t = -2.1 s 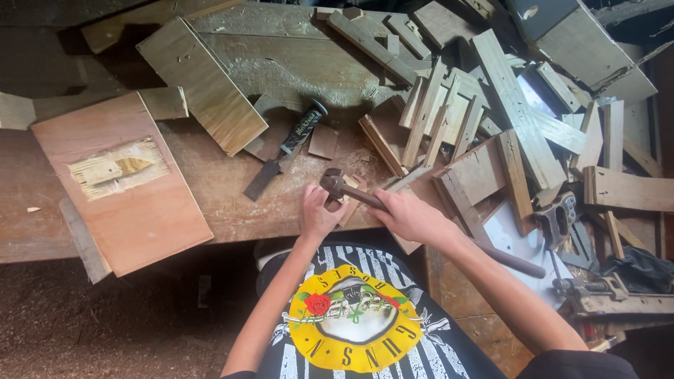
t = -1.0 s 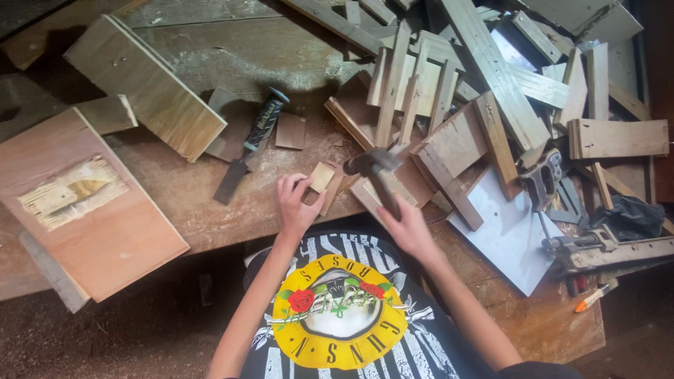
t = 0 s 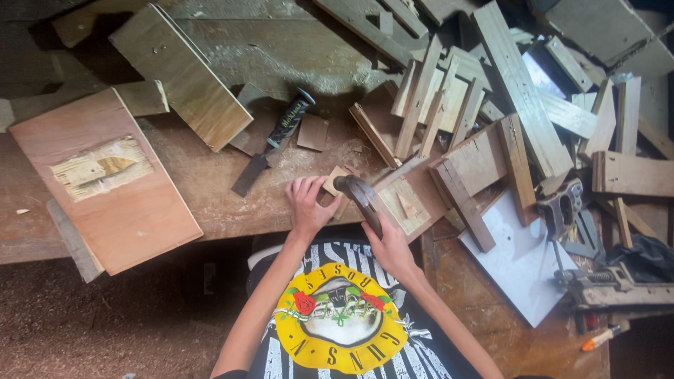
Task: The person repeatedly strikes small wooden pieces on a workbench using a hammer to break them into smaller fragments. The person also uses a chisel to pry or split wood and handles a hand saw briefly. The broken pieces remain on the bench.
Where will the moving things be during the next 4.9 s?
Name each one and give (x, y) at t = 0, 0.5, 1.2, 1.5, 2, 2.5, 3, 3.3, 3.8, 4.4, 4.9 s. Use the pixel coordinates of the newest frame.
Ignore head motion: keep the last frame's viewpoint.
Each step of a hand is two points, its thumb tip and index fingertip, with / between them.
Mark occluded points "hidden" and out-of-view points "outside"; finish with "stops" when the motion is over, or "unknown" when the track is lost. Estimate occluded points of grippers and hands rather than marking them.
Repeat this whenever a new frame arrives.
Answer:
claw hammer: (368, 208) (366, 208) (365, 209) (364, 210) (389, 207) (396, 211) (395, 214) (394, 217) (391, 221) (392, 210) (387, 205)
small pale wooden block: (335, 181) (336, 180) (334, 182) (335, 184) (335, 181) (350, 182) hidden hidden hidden hidden hidden
left hand: (339, 196)/(326, 180) (339, 198)/(326, 178) (339, 199)/(324, 181) (339, 200)/(326, 181) (335, 197)/(324, 178) (354, 203)/(352, 188) (354, 195)/(354, 182) (353, 187)/(355, 179) (353, 184)/(356, 179) (358, 198)/(350, 165) (360, 200)/(350, 166)
right hand: (366, 227)/(371, 223) (364, 226)/(371, 224) (365, 227)/(370, 224) (365, 226)/(371, 224) (384, 223)/(387, 224) (390, 226)/(392, 227) (391, 223)/(393, 228) (390, 226)/(392, 230) (389, 228)/(390, 232) (390, 220)/(392, 223) (383, 215)/(390, 216)

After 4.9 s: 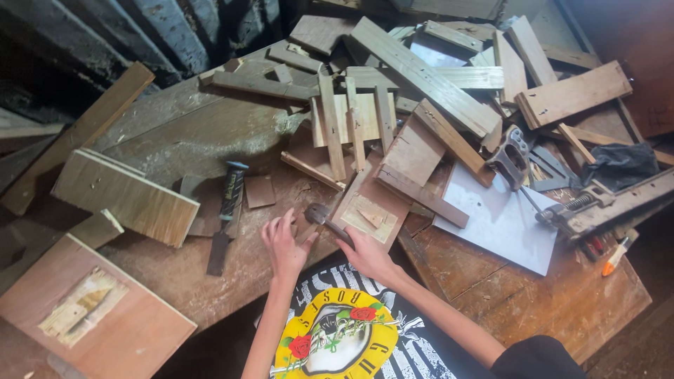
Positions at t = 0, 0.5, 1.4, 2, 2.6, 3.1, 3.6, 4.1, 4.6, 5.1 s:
claw hammer: (338, 231) (346, 231) (341, 230) (343, 235) (319, 242) (317, 246) (352, 242) (345, 225) (351, 231) (356, 227)
hand saw: (510, 154) (510, 154) (510, 154) (510, 154) (510, 154) (510, 154) (510, 154) (510, 154) (510, 154) (517, 169)
small pale wooden block: hidden (288, 232) (260, 237) (268, 239) hidden hidden (252, 247) (278, 242) stops
thin reddish plywood scrap: (307, 234) (307, 234) (301, 238) (308, 243) (294, 251) (288, 253) (270, 253) (269, 261) (281, 257) hidden
left hand: (316, 236)/(292, 210) (309, 244)/(291, 219) (308, 244)/(304, 238) (316, 248)/(310, 242) (303, 247)/(298, 239) (296, 249)/(286, 243) (272, 259)/(266, 238) (275, 259)/(264, 240) (284, 260)/(275, 241) (449, 218)/(446, 211)
right hand: (337, 241)/(346, 239) (343, 243)/(349, 240) (336, 247)/(342, 240) (341, 251)/(346, 239) (327, 256)/(331, 247) (324, 259)/(332, 257) (332, 245)/(343, 234) (323, 239)/(329, 224) (348, 251)/(345, 230) (479, 198)/(488, 181)

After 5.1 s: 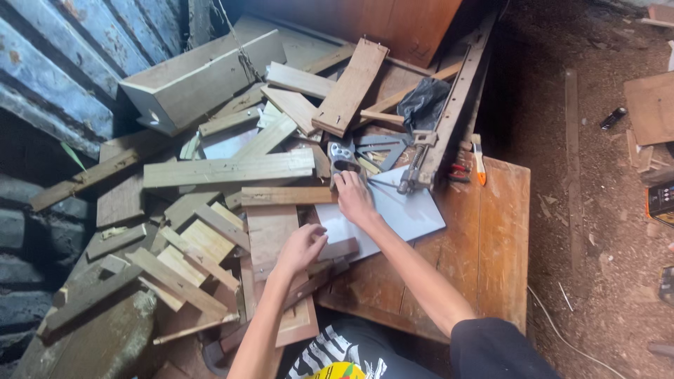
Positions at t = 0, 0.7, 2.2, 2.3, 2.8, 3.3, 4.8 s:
hand saw: (341, 156) (343, 148) (346, 165) (344, 163) (346, 190) (266, 200) (196, 318)
left hand: (324, 237)/(322, 231) (315, 213)/(316, 191) (308, 211)/(313, 181) (308, 210)/(313, 181) (313, 207)/(313, 183) (256, 249)/(271, 226) outside
right hand: (342, 195)/(335, 179) (338, 195)/(340, 177) (371, 209)/(378, 204) (371, 208)/(379, 203) (425, 235)/(425, 229) (402, 229)/(387, 238) (302, 337)/(308, 331)

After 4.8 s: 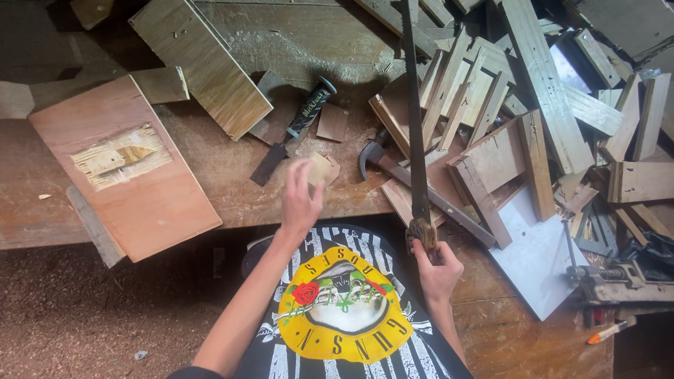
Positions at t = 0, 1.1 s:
hand saw: (416, 142) (358, 158)
small pale wooden block: (317, 168) (343, 184)
left hand: (324, 185)/(315, 166) (336, 193)/(339, 180)
right hand: (417, 243)/(421, 244) (399, 240)/(412, 238)

